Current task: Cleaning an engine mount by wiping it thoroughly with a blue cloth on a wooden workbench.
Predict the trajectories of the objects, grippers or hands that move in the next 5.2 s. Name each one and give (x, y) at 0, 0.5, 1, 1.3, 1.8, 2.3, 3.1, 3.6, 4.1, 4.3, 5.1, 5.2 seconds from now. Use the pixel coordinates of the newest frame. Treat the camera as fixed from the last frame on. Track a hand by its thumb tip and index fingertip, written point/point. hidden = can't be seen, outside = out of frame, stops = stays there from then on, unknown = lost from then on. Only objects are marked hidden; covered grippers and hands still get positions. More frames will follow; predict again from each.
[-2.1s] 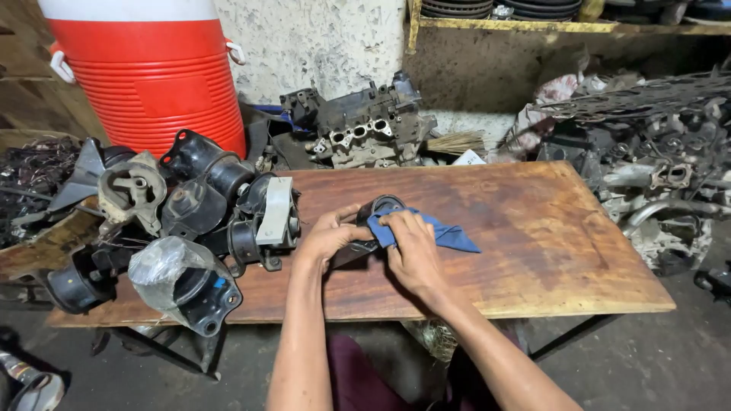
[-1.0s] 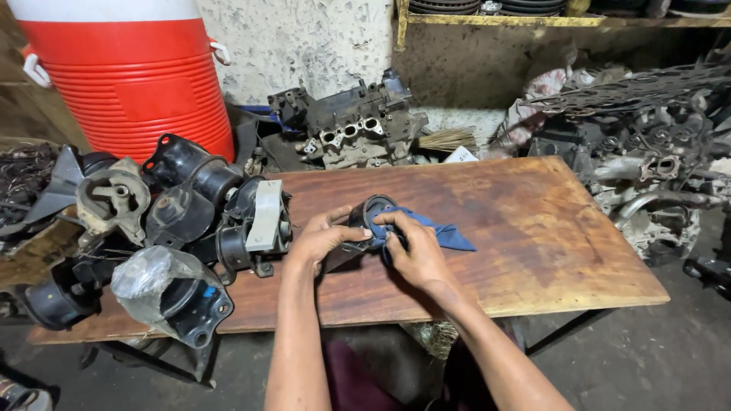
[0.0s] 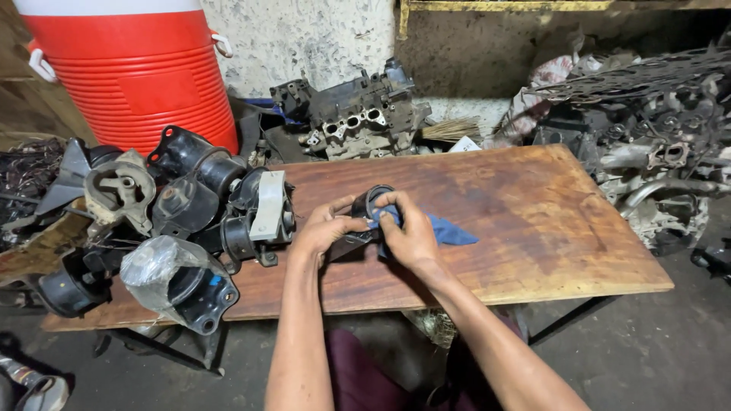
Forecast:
blue cloth: (440, 231) (407, 244) (411, 238) (446, 237) (420, 234) (446, 235) (443, 237) (435, 241) (404, 232) (402, 234) (398, 249) (397, 249)
left hand: (370, 224)/(352, 196) (371, 223)/(353, 197) (368, 224)/(350, 197) (369, 223)/(351, 199) (369, 225)/(353, 199) (371, 226)/(354, 198) (374, 229)/(355, 200) (371, 227)/(352, 198) (375, 227)/(355, 197) (375, 227)/(355, 197) (369, 222)/(353, 197) (357, 208)/(342, 197)
right hand: (384, 219)/(379, 203) (398, 230)/(388, 226) (403, 222)/(402, 225) (401, 228)/(390, 233) (434, 212)/(417, 201) (399, 218)/(398, 204) (397, 228)/(394, 219) (376, 209)/(365, 198) (401, 226)/(385, 215) (406, 222)/(392, 213) (407, 241)/(405, 220) (404, 239)/(404, 217)

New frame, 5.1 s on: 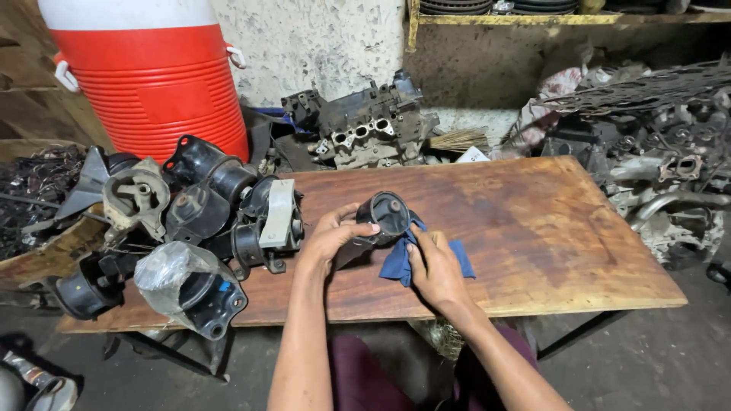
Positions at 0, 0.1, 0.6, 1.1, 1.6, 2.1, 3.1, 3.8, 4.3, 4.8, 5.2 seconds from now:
black engine mount with bracket: (372, 224) (371, 227) (371, 231) (385, 233) (376, 222) (382, 210) (392, 210) (399, 208) (399, 216) (402, 208) (400, 219)
blue cloth: (404, 257) (404, 257) (404, 255) (447, 249) (406, 241) (399, 235) (395, 207) (403, 210) (398, 199) (400, 246) (399, 208)
left hand: (376, 230)/(360, 205) (364, 216)/(350, 204) (377, 211)/(363, 210) (387, 179)/(370, 210) (357, 158)/(391, 179) (355, 163)/(380, 166) (376, 152)/(405, 148) (371, 148)/(416, 148) (382, 148)/(411, 142) stops
right hand: (413, 249)/(412, 228) (411, 247)/(410, 225) (406, 235)/(405, 214) (471, 222)/(470, 208) (406, 236)/(410, 218) (386, 243)/(378, 230) (392, 209)/(386, 192) (397, 206)/(394, 191) (396, 198)/(388, 182) (403, 254)/(396, 241) (395, 197)/(392, 184)

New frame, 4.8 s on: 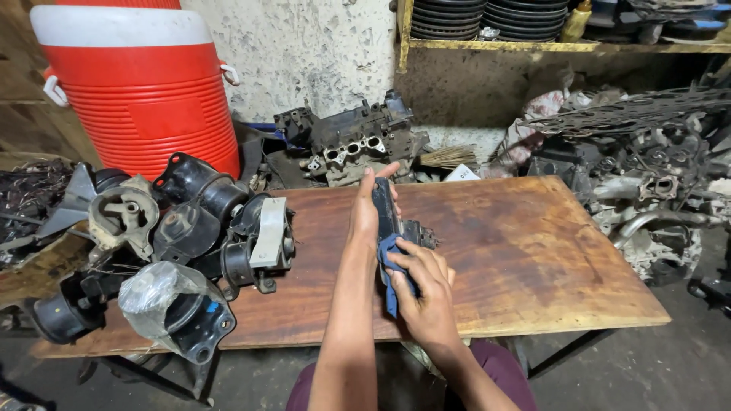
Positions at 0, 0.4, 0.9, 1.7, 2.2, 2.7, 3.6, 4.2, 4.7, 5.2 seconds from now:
black engine mount with bracket: (393, 226) (391, 237) (389, 231) (392, 224) (390, 212) (396, 225) (391, 217) (391, 225) (379, 229) (382, 229)
blue cloth: (391, 265) (390, 227) (387, 219) (400, 260) (396, 248) (399, 271) (385, 237) (412, 270) (396, 262) (388, 239)
left hand: (371, 168)/(399, 164) (372, 171)/(401, 163) (368, 168)/(393, 162) (368, 165)/(395, 168) (374, 163)/(396, 170) (379, 157)/(400, 169) (371, 158)/(393, 167) (375, 156)/(399, 170) (367, 163)/(390, 173) (367, 169)/(381, 181)
right hand: (394, 274)/(387, 260) (385, 216)/(383, 203) (384, 221)/(380, 206) (392, 263)/(392, 250) (389, 231)/(392, 217) (406, 279)/(401, 261) (380, 267)/(378, 240) (418, 269)/(412, 241) (398, 231)/(398, 217) (384, 235)/(377, 215)

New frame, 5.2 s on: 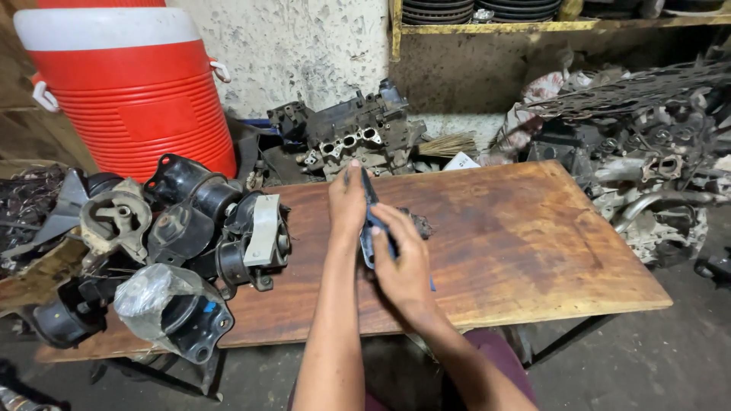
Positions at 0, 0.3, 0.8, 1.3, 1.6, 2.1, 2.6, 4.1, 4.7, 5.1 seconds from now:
black engine mount with bracket: (377, 223) (379, 221) (381, 221) (380, 220) (377, 222) (376, 225) (374, 225) (368, 223) (364, 222) (361, 224)
blue cloth: (382, 233) (388, 223) (405, 225) (384, 225) (408, 231) (395, 249) (405, 265) (393, 261) (393, 252) (390, 251)
left hand: (359, 163)/(374, 174) (364, 161)/(378, 171) (359, 158)/(374, 169) (360, 161)/(375, 172) (361, 160)/(376, 170) (350, 164)/(362, 174) (343, 167)/(360, 179) (337, 164)/(351, 173) (332, 168)/(345, 176) (328, 171)/(334, 174)
right hand: (377, 230)/(369, 210) (384, 232)/(387, 202) (372, 243)/(389, 206) (373, 233)/(387, 209) (371, 210)/(385, 186) (403, 250)/(388, 224) (409, 219)/(391, 195) (390, 240)/(400, 219) (384, 244)/(396, 213) (383, 235)/(390, 212)

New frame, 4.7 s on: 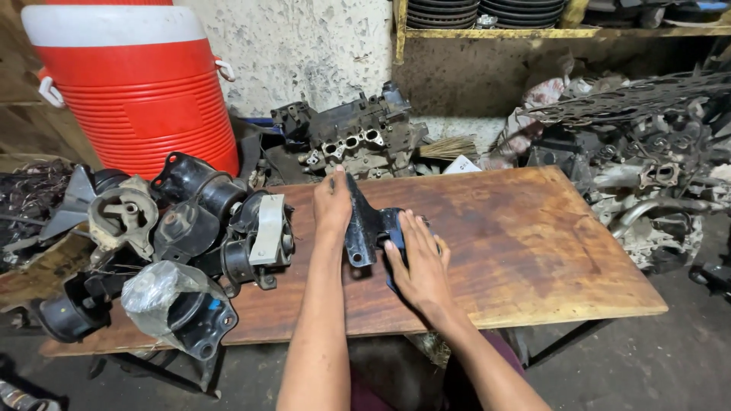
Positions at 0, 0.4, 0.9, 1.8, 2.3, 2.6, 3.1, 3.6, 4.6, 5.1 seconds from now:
blue cloth: (395, 253) (393, 252) (390, 243) (395, 241) (391, 243) (391, 232) (388, 232) (389, 248) (390, 241) (392, 230)
left hand: (337, 169)/(349, 177) (333, 172)/(338, 175) (330, 172)/(333, 176) (326, 176)/(328, 182) (325, 176)/(331, 181) (317, 181)/(318, 189) (318, 178)/(317, 185) (348, 182)/(343, 193) (350, 190)/(341, 195) (343, 193)/(334, 198)
right hand: (387, 246)/(399, 216) (386, 237)/(393, 214) (381, 231)/(391, 204) (385, 250)/(389, 224) (381, 228)/(384, 207) (381, 241)/(383, 218) (384, 249)/(383, 227) (379, 229)/(384, 210) (377, 231)/(386, 208) (376, 246)/(386, 220)

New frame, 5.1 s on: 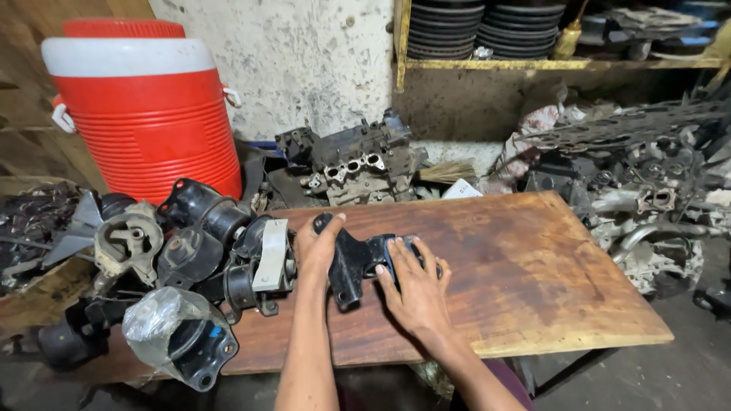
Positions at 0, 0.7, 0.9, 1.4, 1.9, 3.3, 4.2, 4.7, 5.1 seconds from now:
black engine mount with bracket: (360, 258) (361, 255) (361, 255) (360, 256) (358, 256) (374, 251) (373, 249) (378, 255) (373, 260)
blue cloth: (395, 253) (393, 256) (393, 255) (403, 258) (416, 261) (407, 294) (400, 295) (412, 290) (406, 297)
left hand: (347, 217)/(338, 221) (340, 214)/(334, 221) (346, 215)/(337, 222) (336, 215)/(331, 224) (341, 217)/(337, 223) (386, 273)/(367, 239) (385, 260)/(367, 243) (390, 270)/(372, 246) (387, 280)/(368, 257)
right hand: (379, 270)/(389, 244) (384, 275)/(391, 248) (376, 264)/(389, 240) (372, 266)/(387, 240) (372, 264)/(389, 234) (394, 244)/(390, 229) (396, 259)/(397, 234) (402, 234)/(402, 235) (398, 243)/(397, 238)

